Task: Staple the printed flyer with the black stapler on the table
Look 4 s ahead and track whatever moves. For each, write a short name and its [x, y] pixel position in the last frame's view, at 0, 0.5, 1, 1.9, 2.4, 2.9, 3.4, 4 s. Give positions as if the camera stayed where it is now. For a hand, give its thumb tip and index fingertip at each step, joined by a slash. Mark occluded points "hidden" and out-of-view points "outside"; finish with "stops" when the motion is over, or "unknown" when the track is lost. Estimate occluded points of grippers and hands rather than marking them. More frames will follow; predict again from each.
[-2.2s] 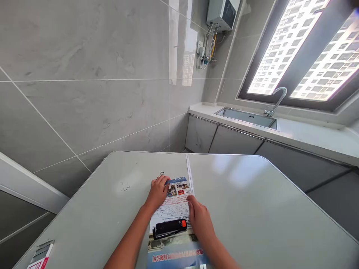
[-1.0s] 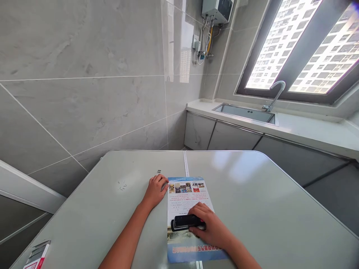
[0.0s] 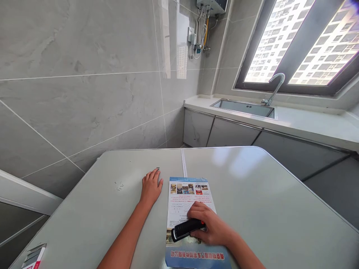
black stapler: [188, 229] [185, 231] [189, 203] [189, 200] [188, 201] [190, 198] stops
left hand: [161, 179]/[161, 172] [165, 187]/[172, 189] [168, 189]/[173, 193] [168, 191]/[173, 195] [165, 193]/[167, 196] [169, 191]/[173, 195] [175, 195]/[177, 194] [172, 194]/[177, 193]
right hand: [192, 237]/[194, 227] [189, 235]/[185, 227] [194, 208]/[188, 200] [193, 207]/[192, 199] [192, 208]/[188, 199] [193, 201]/[192, 194] [204, 194]/[201, 191] [205, 199]/[205, 192]

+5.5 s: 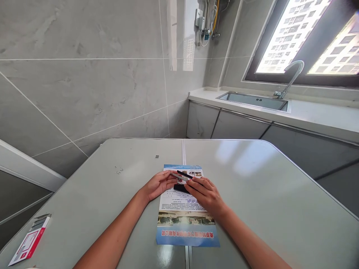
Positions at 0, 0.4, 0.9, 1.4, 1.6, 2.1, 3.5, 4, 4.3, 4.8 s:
printed flyer: [186, 201] [186, 201] [186, 201] [186, 208] [186, 209] [187, 215] stops
black stapler: [186, 182] [187, 181] [189, 185] [188, 193] [188, 195] [189, 199] stops
small strip of staples: [157, 157] [157, 157] [157, 157] [157, 157] [157, 157] [157, 157] hidden hidden [157, 165] [167, 171]
small strip of staples: hidden hidden [165, 167] hidden hidden hidden [214, 163] [214, 161] stops
left hand: [171, 172]/[177, 172] [170, 172]/[176, 171] [166, 167]/[168, 164] [172, 173]/[175, 170] [174, 178]/[177, 175] [178, 184]/[176, 180] [161, 168]/[161, 159] [153, 167]/[160, 164] [156, 165]/[160, 166] [170, 172]/[172, 173]
right hand: [194, 190]/[183, 188] [195, 189]/[183, 188] [190, 189]/[191, 181] [191, 201]/[190, 191] [191, 203]/[189, 193] [191, 208]/[190, 196] [217, 168]/[214, 166] [215, 171]/[210, 167] [214, 171]/[211, 167] [188, 212]/[184, 197]

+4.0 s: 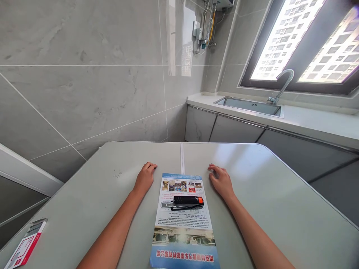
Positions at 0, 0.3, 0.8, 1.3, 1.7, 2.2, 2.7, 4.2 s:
black stapler: [187, 202] [187, 202] [187, 203] [191, 187] [191, 188] [190, 187] [190, 187] [187, 196]
small strip of staples: hidden [155, 169] [165, 175] [172, 181] [173, 184] hidden hidden hidden
left hand: [152, 170]/[158, 167] [155, 169]/[159, 170] [169, 175]/[171, 176] [173, 181]/[175, 179] [176, 185]/[178, 184] [177, 187]/[178, 186] [177, 187]/[177, 187] [176, 191]/[175, 182]
right hand: [213, 174]/[208, 170] [212, 174]/[208, 170] [186, 215]/[183, 200] [193, 190]/[191, 185] [191, 191]/[190, 187] [191, 191]/[190, 187] [191, 191]/[189, 186] [187, 198]/[186, 191]

